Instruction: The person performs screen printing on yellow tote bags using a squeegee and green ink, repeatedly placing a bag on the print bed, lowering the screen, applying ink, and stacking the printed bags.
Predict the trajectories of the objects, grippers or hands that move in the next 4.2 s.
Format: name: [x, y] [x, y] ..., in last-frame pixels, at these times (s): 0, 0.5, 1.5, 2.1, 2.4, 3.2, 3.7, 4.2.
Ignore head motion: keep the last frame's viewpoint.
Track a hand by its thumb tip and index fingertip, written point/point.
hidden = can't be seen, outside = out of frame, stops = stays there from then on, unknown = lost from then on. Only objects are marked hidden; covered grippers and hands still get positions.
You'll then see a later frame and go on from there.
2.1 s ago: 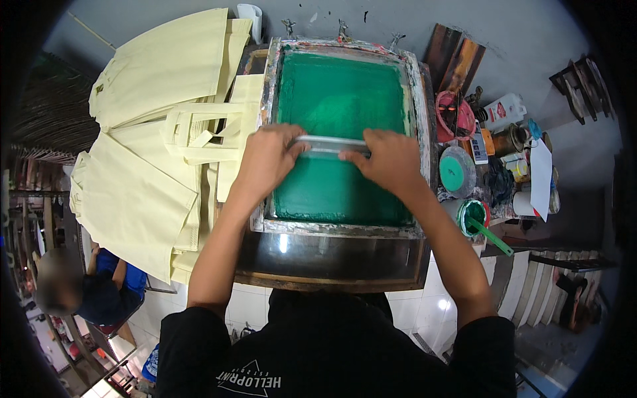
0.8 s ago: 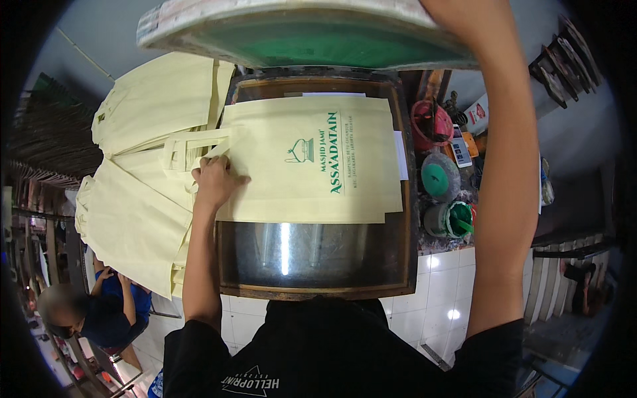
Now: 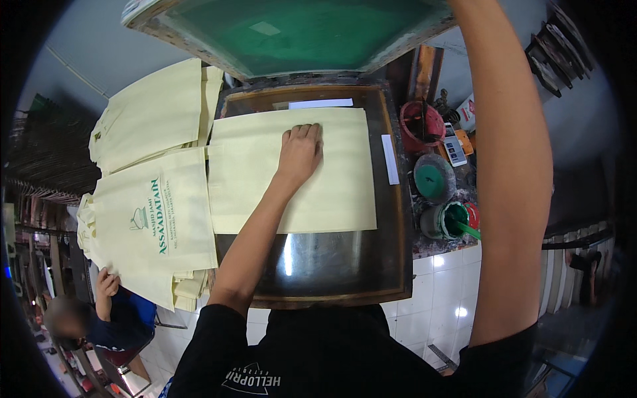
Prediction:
metal squeegee: hidden hidden hidden [272, 31] [316, 213] [301, 147] [302, 92] [295, 122]
printing screen frame with green mesh: [294, 30] [295, 29] [289, 31] [274, 99] [311, 161] [313, 164] [308, 162] [308, 162]
yellow tote bag: [292, 171] [296, 173] [303, 172] [219, 177] stops
left hand: [316, 147]/[315, 133] [320, 138]/[321, 131] [379, 146]/[360, 114] [335, 160]/[333, 138] [308, 256]/[314, 263] [311, 264]/[315, 269] [303, 243]/[312, 238] [278, 123]/[273, 116]
right hand: outside outside outside [332, 74]/[349, 64] [329, 217]/[332, 206] [316, 154]/[327, 145] [309, 99]/[328, 85] [307, 129]/[333, 118]

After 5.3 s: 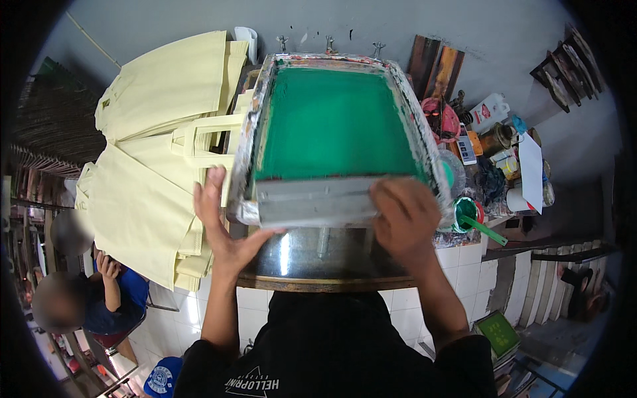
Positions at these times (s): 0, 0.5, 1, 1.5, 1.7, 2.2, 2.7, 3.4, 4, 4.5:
metal squeegee: [330, 200] hidden hidden hidden hidden hidden outside [331, 137] [312, 67] [306, 109]
printing screen frame with green mesh: [335, 134] [334, 28] [333, 15] [328, 14] [327, 13] [323, 15] [315, 38] [328, 145] stops
yellow tote bag: [235, 134] [321, 148] [174, 169] [105, 215] hidden hidden hidden hidden hidden hidden
yellow tote bag: hidden hidden [327, 150] [317, 149] [326, 150] [323, 152] [247, 151] stops
left hand: [280, 227]/[212, 181] [252, 168]/[235, 154] [99, 175]/[93, 176] [383, 134]/[369, 104] [399, 136]/[381, 104] [402, 134]/[380, 102] [378, 107]/[372, 94] [312, 238]/[325, 238] [279, 254]/[281, 266] [277, 251]/[280, 263]
right hand: [370, 208]/[375, 193] outside outside outside outside outside [390, 3]/[405, 5] [359, 149]/[365, 144] [321, 75]/[336, 64] [314, 113]/[323, 93]

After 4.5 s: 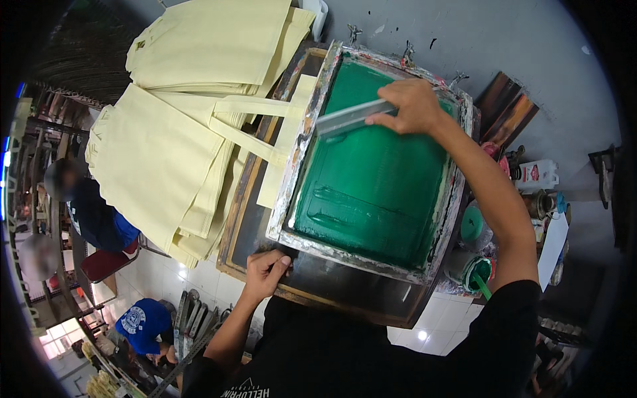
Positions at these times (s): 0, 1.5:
metal squeegee: [363, 115] [414, 83]
right hand: [371, 123]/[388, 104] [423, 96]/[439, 101]

